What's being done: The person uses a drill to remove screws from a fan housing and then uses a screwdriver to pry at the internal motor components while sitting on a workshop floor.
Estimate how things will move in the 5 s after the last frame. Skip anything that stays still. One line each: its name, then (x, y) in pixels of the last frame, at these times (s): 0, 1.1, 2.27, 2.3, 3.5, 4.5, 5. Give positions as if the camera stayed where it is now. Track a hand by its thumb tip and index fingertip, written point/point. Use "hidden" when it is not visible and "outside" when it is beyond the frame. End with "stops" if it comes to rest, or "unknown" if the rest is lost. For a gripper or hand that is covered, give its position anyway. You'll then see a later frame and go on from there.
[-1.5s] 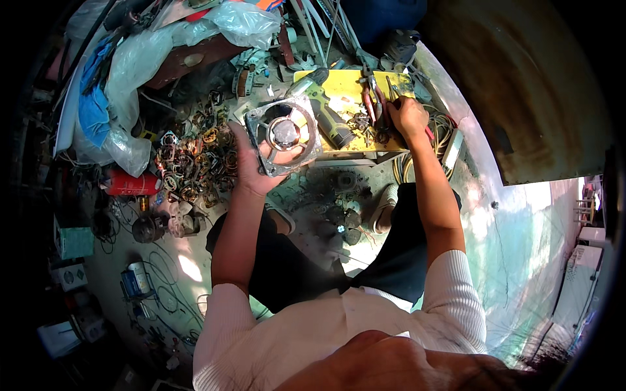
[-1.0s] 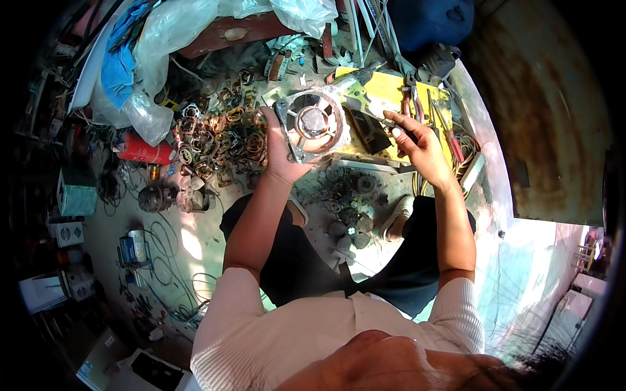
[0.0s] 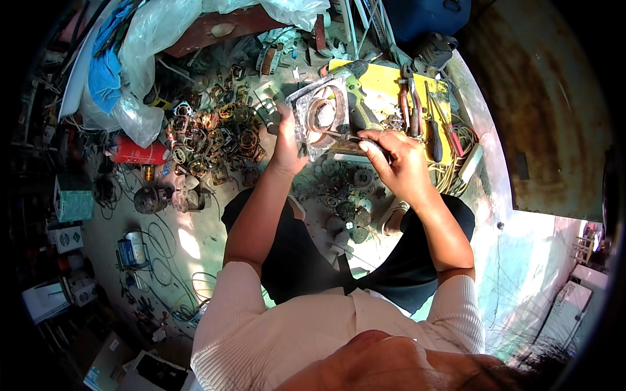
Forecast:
square metal fan housing: (321, 117) (332, 126) (314, 113) (314, 113) (303, 110) (294, 107) (291, 105)
long black-handled screwdriver: (433, 127) (433, 127) (433, 127) (433, 127) (444, 117) (370, 135) (354, 142)
short dark metal pry tool: (354, 140) (344, 153) (353, 122) (348, 124) (430, 120) stops
left hand: (278, 98)/(321, 86) (303, 109)/(338, 107) (268, 93)/(326, 86) (270, 93)/(329, 87) (249, 94)/(307, 78) (257, 86)/(294, 79) (271, 92)/(290, 85)
right hand: (365, 144)/(364, 134) (344, 159)/(342, 156) (355, 133)/(352, 117) (353, 135)/(350, 119) (431, 134)/(444, 125) (388, 155)/(378, 131) (371, 165)/(359, 135)

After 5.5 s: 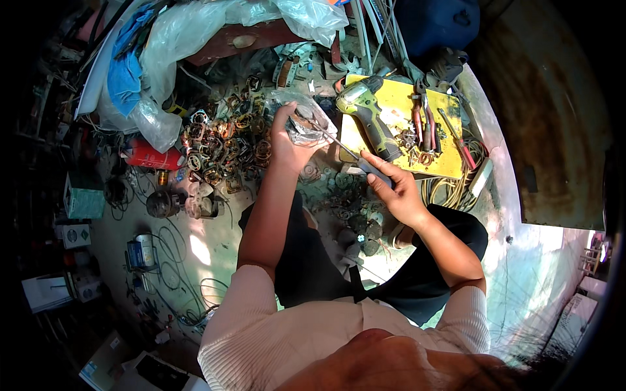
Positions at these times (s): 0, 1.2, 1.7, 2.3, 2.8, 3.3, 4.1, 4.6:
square metal fan housing: (307, 120) (306, 120) (306, 122) (301, 121) (302, 120) (311, 132) stops
long black-handled screwdriver: (360, 161) (353, 163) (363, 156) (364, 160) (357, 160) (367, 161) (389, 140) (373, 156)
left hand: (289, 103)/(309, 100) (299, 111)/(310, 110) (289, 110)/(302, 100) (285, 106)/(300, 101) (293, 113)/(305, 106) (304, 123)/(314, 128) (289, 109)/(323, 111) (287, 110)/(317, 110)
right hand: (368, 178)/(364, 151) (362, 188)/(354, 160) (368, 176)/(361, 151) (372, 178)/(363, 153) (367, 180)/(357, 156) (377, 178)/(365, 160) (394, 155)/(384, 139) (378, 168)/(367, 152)

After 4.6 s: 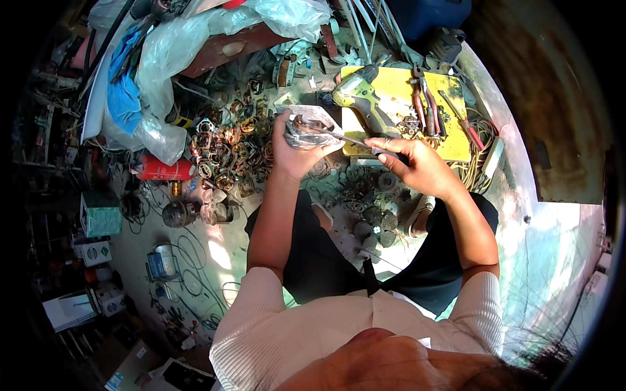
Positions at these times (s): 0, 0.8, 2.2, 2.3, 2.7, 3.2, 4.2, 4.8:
square metal fan housing: (312, 127) (305, 123) (305, 122) (327, 126) (303, 120) (307, 121) (352, 131) (297, 114)
long black-handled screwdriver: (371, 148) (354, 151) (353, 150) (358, 136) (362, 141) (380, 107) (384, 109) (367, 144)
left hand: (285, 110)/(316, 106) (278, 114)/(302, 104) (287, 118)/(303, 105) (307, 123)/(316, 107) (268, 111)/(300, 99) (275, 109)/(304, 100) (328, 112)/(361, 111) (257, 102)/(297, 89)
right hand: (381, 159)/(368, 143) (365, 156)/(358, 137) (365, 167)/(354, 148) (367, 148)/(360, 126) (375, 156)/(363, 135) (387, 128)/(387, 103) (372, 133)/(385, 114) (374, 156)/(360, 135)

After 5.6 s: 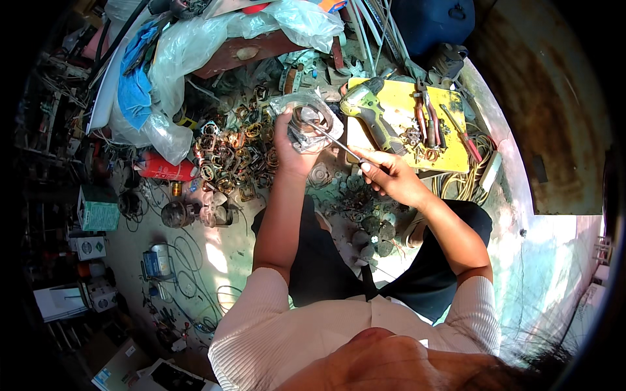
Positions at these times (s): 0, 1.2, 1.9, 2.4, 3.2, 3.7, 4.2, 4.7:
left hand: (285, 110)/(306, 101) (278, 123)/(281, 101) (280, 123)/(282, 103) (286, 125)/(284, 103) (307, 131)/(307, 112) (276, 112)/(307, 100) (281, 113)/(312, 102) (284, 116)/(314, 104)
right hand: (363, 169)/(350, 147) (359, 176)/(343, 153) (366, 173)/(352, 150) (364, 179)/(347, 157) (358, 178)/(348, 153) (383, 169)/(369, 149) (384, 170)/(370, 149) (380, 176)/(367, 153)

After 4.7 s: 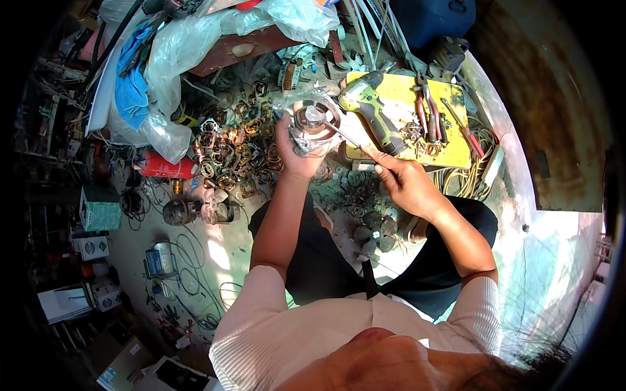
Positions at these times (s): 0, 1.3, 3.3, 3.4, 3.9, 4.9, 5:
square metal fan housing: (313, 122) (329, 146) (365, 169) (362, 168) (369, 171) (319, 135) (314, 133)
long black-handled screwdriver: (368, 152) (387, 168) (396, 179) (396, 180) (399, 169) (402, 178) (392, 181)
left hand: (280, 113)/(311, 99) (297, 123)/(346, 127) (364, 150)/(385, 157) (363, 149)/(384, 153) (376, 160)/(391, 153) (266, 116)/(329, 107) (260, 117)/(321, 105)
right hand: (379, 172)/(366, 149) (418, 192)/(388, 168) (381, 191)/(385, 187) (382, 192)/(385, 188) (379, 179)/(388, 167) (391, 188)/(403, 159) (387, 202)/(394, 170)

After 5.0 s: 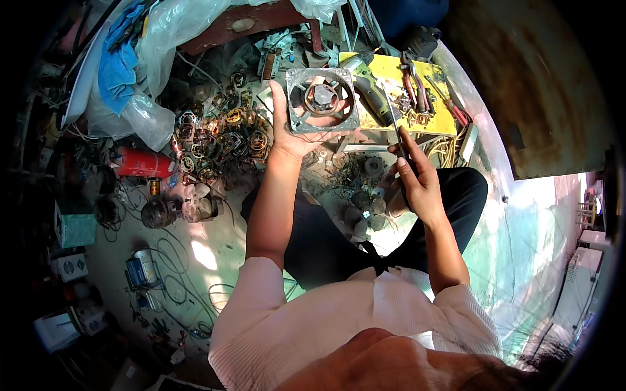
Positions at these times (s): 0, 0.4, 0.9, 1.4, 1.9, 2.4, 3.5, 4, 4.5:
square metal fan housing: (322, 100) (321, 103) (325, 109) (325, 107) (320, 111) (321, 114) (331, 169) (346, 141) (351, 116)
long black-handled screwdriver: (399, 140) (377, 155) (374, 156) (370, 166) (368, 169) (369, 164) (363, 174) (369, 156) (370, 139)
left hand: (268, 84)/(327, 74) (264, 84)/(326, 70) (268, 88)/(331, 75) (269, 86)/(333, 74) (264, 92)/(325, 72) (267, 93)/(327, 76) (319, 95)/(359, 97) (283, 80)/(302, 72) (314, 101)/(349, 102)
right hand: (398, 160)/(400, 131) (386, 182)/(381, 153) (387, 185)/(377, 158) (383, 194)/(372, 166) (381, 196)/(371, 168) (381, 191)/(372, 164) (370, 192)/(360, 175) (371, 169)/(361, 146) (367, 144)/(355, 121)

